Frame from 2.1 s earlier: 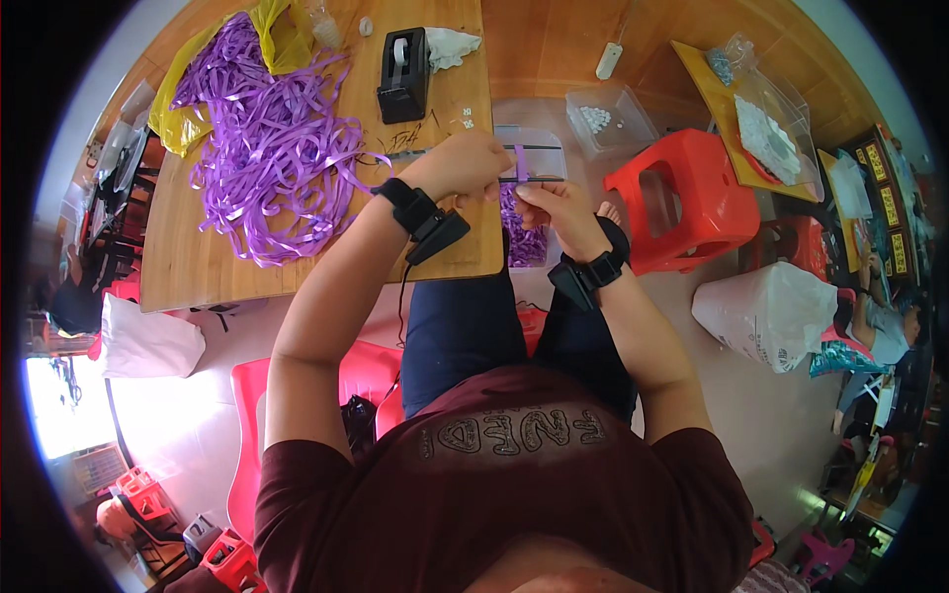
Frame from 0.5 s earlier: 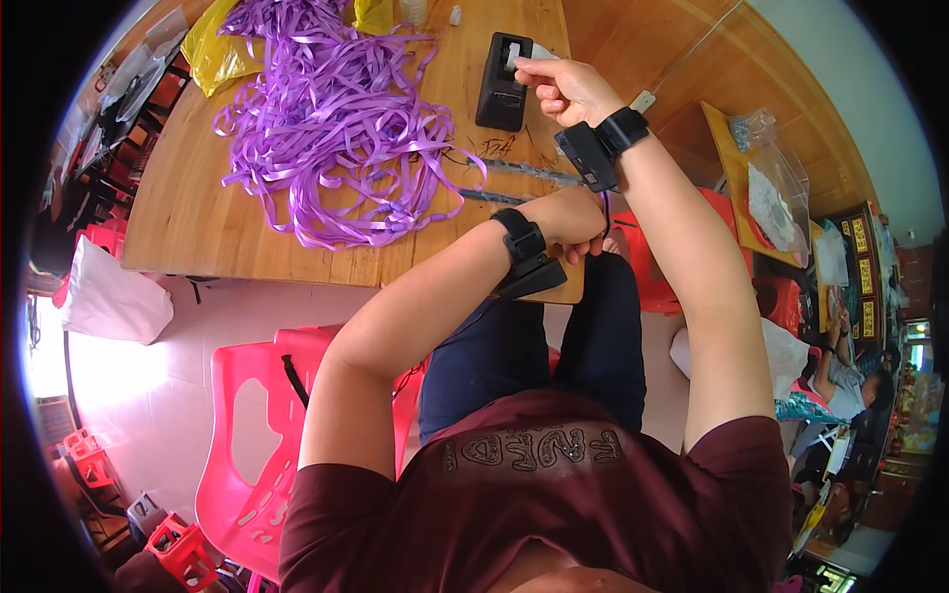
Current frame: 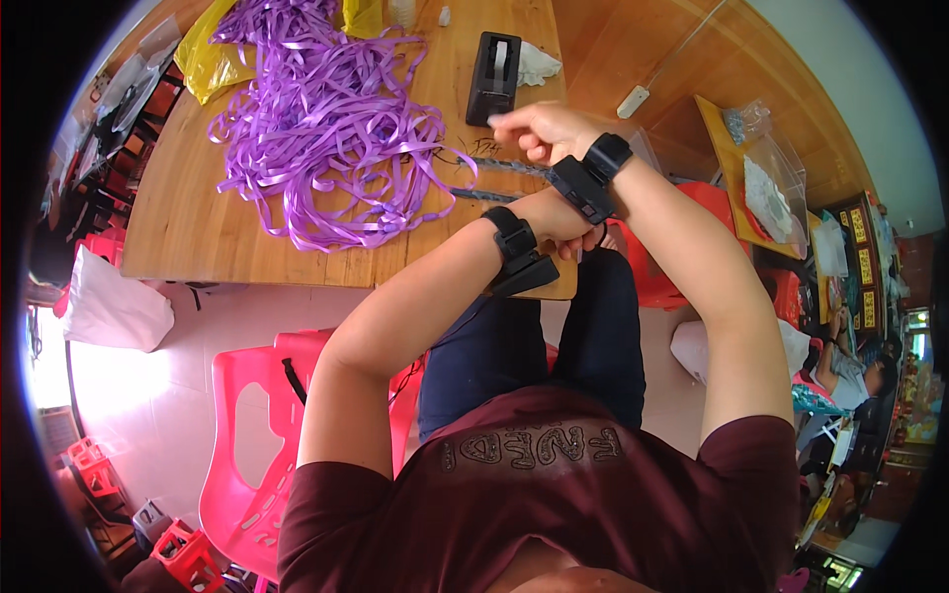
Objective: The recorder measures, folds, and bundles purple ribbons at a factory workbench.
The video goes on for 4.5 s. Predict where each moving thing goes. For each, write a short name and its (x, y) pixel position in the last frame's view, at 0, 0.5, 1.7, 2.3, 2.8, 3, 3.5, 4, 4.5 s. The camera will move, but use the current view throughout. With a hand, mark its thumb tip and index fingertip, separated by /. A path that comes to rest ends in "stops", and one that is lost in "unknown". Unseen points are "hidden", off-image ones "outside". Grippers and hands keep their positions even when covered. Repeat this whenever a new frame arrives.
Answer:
piece of clear tape: (494, 116) (595, 182) hidden hidden hidden hidden hidden hidden hidden
left hand: (603, 222)/(590, 242) (592, 224)/(582, 235) (593, 222)/(581, 233) (591, 223)/(581, 233) (591, 223)/(581, 234) (591, 223)/(581, 234) (591, 222)/(586, 232) (589, 219)/(584, 232) (592, 207)/(593, 195)
right hand: (490, 125)/(497, 133) (600, 185)/(605, 188) (605, 199)/(581, 202) (601, 196)/(582, 202) (581, 199)/(559, 198) (596, 192)/(575, 196) (595, 193)/(577, 197) (588, 192)/(570, 192) (594, 214)/(591, 210)

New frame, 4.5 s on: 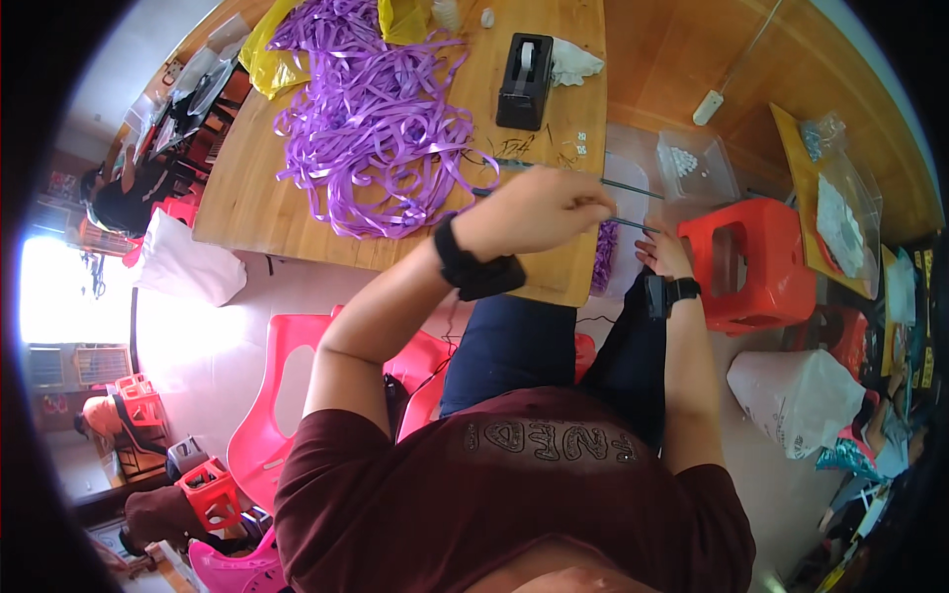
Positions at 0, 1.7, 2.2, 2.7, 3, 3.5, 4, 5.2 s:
purple ribbon: hidden (559, 232) (565, 225) (552, 219) (561, 224) (554, 216) (581, 223) (572, 222)
right hand: (647, 221)/(647, 217) (644, 282)/(642, 265) (595, 308)/(591, 296) (575, 316)/(569, 302) (565, 316)/(560, 306) (576, 309)/(571, 295) (657, 286)/(652, 267) (665, 274)/(659, 258)

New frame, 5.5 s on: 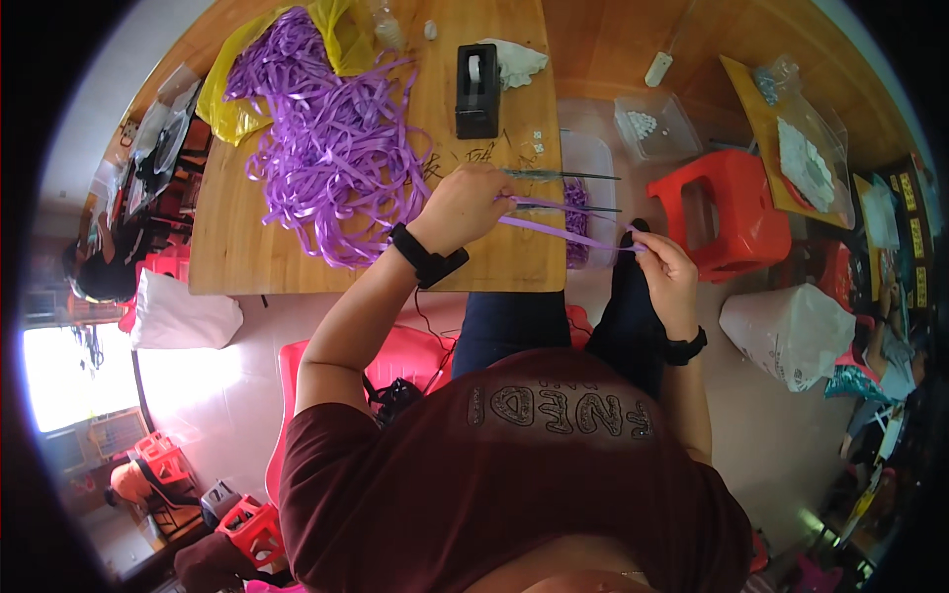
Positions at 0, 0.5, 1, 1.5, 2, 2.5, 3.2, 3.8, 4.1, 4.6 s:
purple ribbon: (566, 230) (555, 211) (592, 259) (608, 224) (610, 226) (615, 225) (638, 234) (601, 186) (587, 192) (573, 259)
left hand: (510, 202)/(510, 191) (541, 216)/(532, 206) (612, 237)/(601, 230) (557, 245)/(563, 253) (530, 199)/(543, 206) (609, 225)/(618, 235) (628, 245)/(631, 234) (585, 202)/(593, 184) (579, 200)/(588, 174) (571, 199)/(581, 174)
right hand: (644, 253)/(639, 235) (559, 221)/(565, 190) (618, 229)/(613, 210) (661, 215)/(654, 207) (678, 232)/(667, 221) (623, 227)/(619, 208) (647, 215)/(639, 201) (603, 174)/(592, 166) (579, 194)/(571, 186) (558, 300)/(561, 307)

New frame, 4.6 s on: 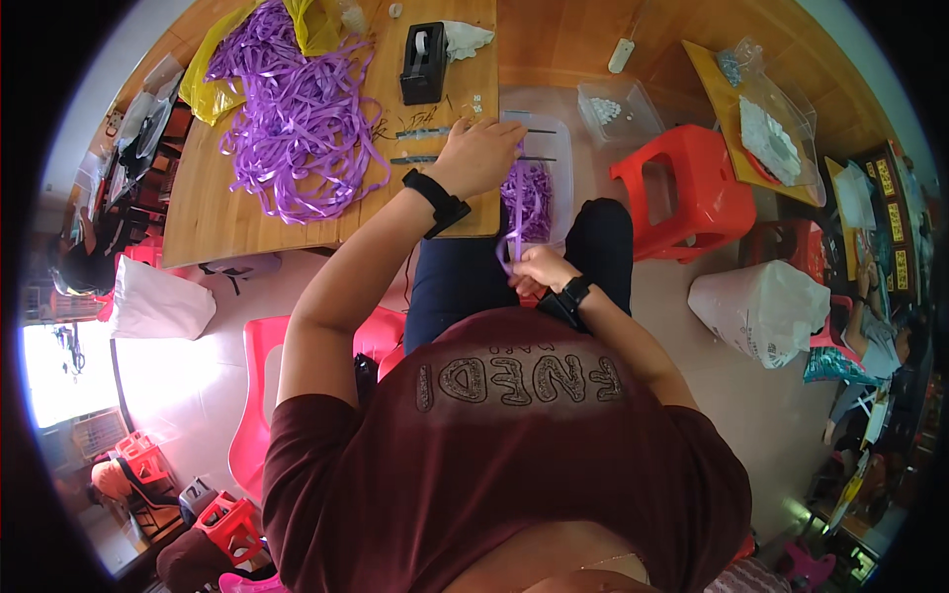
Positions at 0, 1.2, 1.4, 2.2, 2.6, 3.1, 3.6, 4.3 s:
purple ribbon: (517, 219) (522, 220) (522, 219) (516, 215) (518, 217) (516, 208) (520, 227) (540, 130)
left hand: (508, 156)/(518, 134) (510, 273)/(510, 267) (519, 269)/(518, 263) (520, 270)/(512, 269) (522, 273)/(512, 275) (522, 270)/(512, 272) (517, 324)/(516, 319) (494, 176)/(515, 148)
right hand: (507, 265)/(511, 273) (507, 293)/(518, 303) (506, 297)/(516, 306) (512, 180)/(510, 177) (520, 171)/(516, 158) (514, 147)/(505, 154) (520, 183)/(515, 193) (539, 112)/(519, 101)

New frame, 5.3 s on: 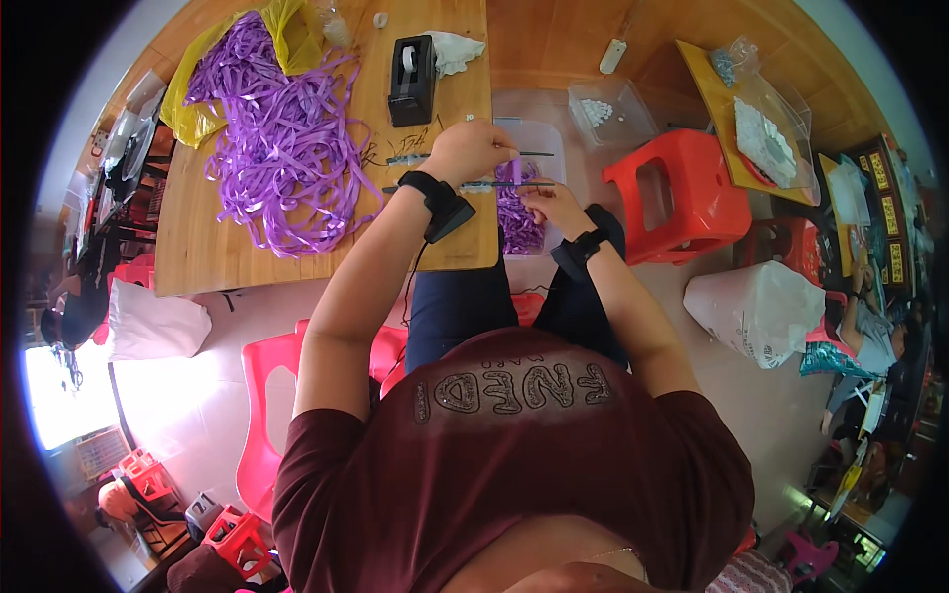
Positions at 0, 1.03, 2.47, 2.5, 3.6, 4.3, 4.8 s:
purple ribbon: (517, 172) (517, 213) (516, 152) (516, 151) (519, 169) (517, 166) (510, 172)
left hand: (511, 155)/(505, 153) (512, 156)/(505, 154) (509, 145)/(505, 142) (509, 146)/(507, 142) (506, 153)/(502, 149) (515, 180)/(514, 196) (508, 189)/(514, 203)
right hand: (518, 195)/(516, 199) (517, 280)/(511, 272) (515, 130)/(511, 118) (515, 130)/(511, 118) (517, 191)/(513, 199) (488, 130)/(484, 136) (409, 74)/(418, 80)

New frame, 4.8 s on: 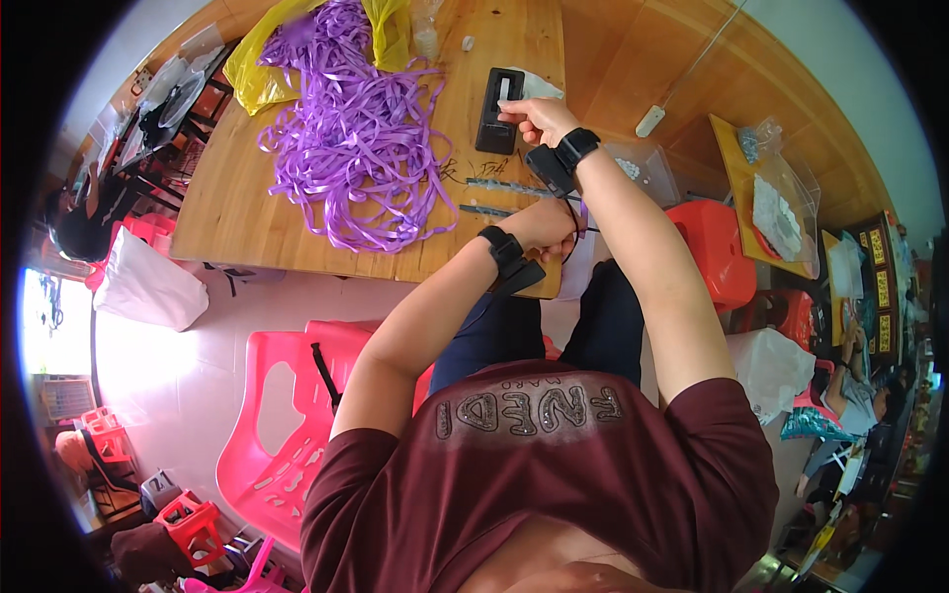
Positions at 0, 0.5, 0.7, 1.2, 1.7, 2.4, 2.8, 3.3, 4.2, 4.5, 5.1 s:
piece of clear tape: (501, 99) (497, 128) (503, 142) (587, 199) hidden hidden hidden hidden hidden hidden hidden
right hand: (501, 104)/(506, 111) (499, 134)/(502, 143) (501, 145)/(507, 154) (587, 201)/(592, 203) (587, 214)/(601, 206) (588, 214)/(619, 211) (591, 215)/(582, 209) (611, 213)/(597, 210) (574, 215)/(562, 215) (594, 199)/(576, 208) (596, 201)/(583, 218)

